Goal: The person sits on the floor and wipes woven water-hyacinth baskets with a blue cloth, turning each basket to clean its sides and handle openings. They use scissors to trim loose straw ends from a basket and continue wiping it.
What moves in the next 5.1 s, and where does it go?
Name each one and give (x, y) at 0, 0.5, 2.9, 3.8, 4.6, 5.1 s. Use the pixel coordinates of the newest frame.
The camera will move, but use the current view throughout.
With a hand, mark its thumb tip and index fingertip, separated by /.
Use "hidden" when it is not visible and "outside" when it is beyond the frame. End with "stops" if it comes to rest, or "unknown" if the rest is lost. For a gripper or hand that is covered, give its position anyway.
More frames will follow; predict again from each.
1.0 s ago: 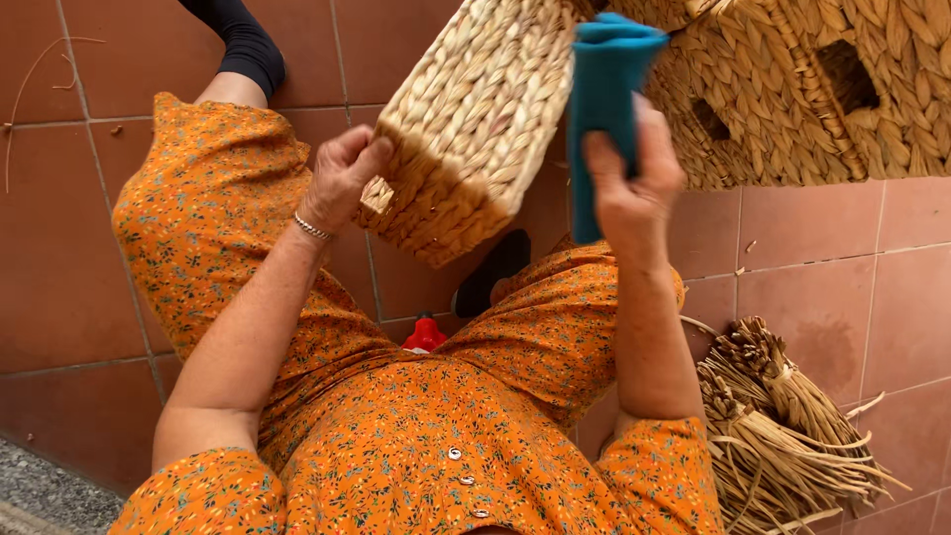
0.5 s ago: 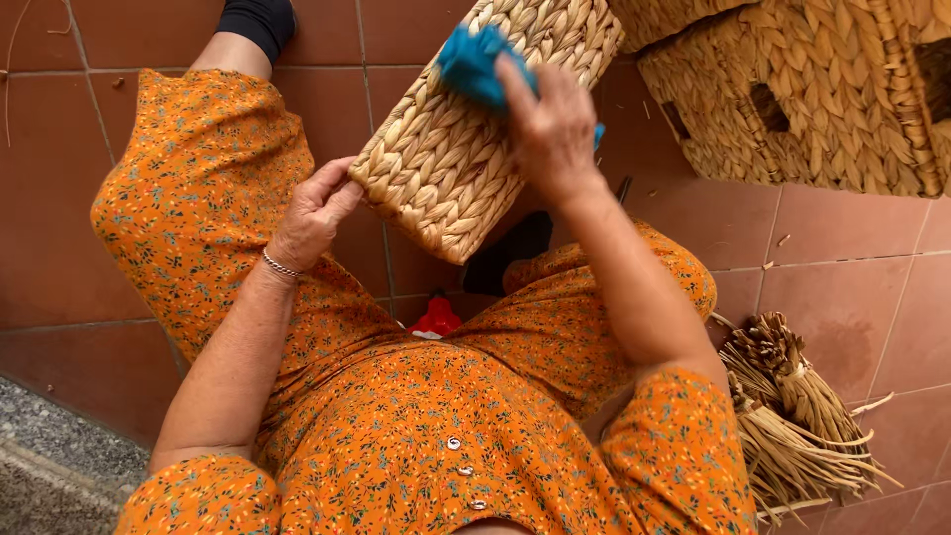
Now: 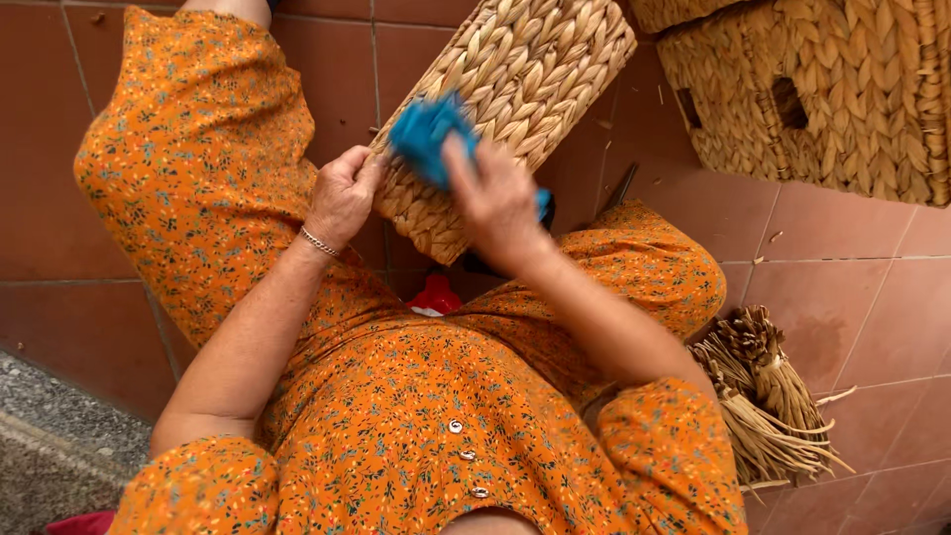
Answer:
small woven water-hyacinth basket: (499, 116) (487, 115) (486, 120) (481, 122) (478, 143) (485, 117)
blue cloth: (446, 146) (597, 18) (546, 34) hidden hidden (405, 250)
left hand: (381, 157)/(384, 164) (384, 131)/(386, 163) (374, 132)/(386, 168) (372, 128)/(393, 162) (380, 137)/(392, 170) (378, 135)/(382, 172)
right hand: (468, 171)/(459, 134) (602, 9)/outside (566, 34)/outside unknown

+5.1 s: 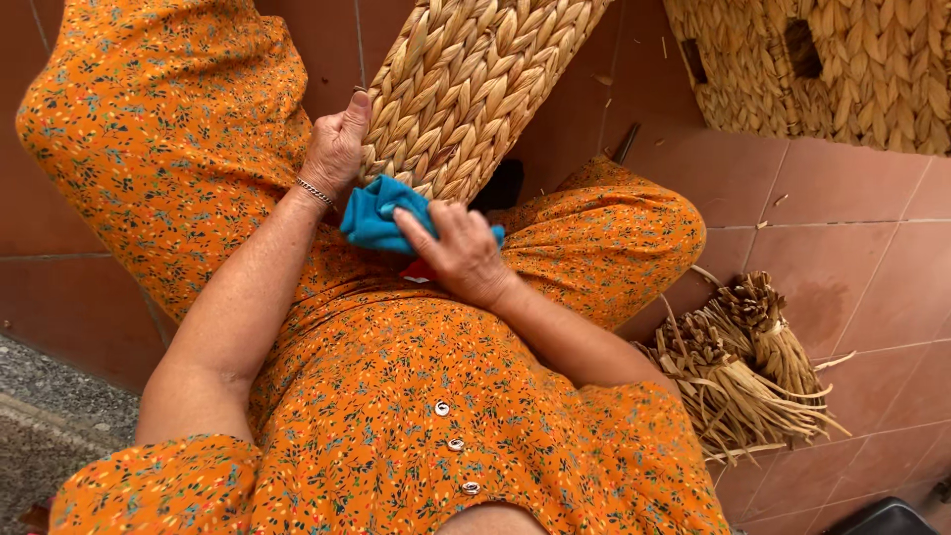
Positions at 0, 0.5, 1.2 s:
small woven water-hyacinth basket: (475, 74) (468, 64) outside
blue cloth: (394, 217) (396, 183) (399, 137)
left hand: (361, 96)/(368, 138) (358, 76)/(360, 126) (337, 26)/(358, 72)

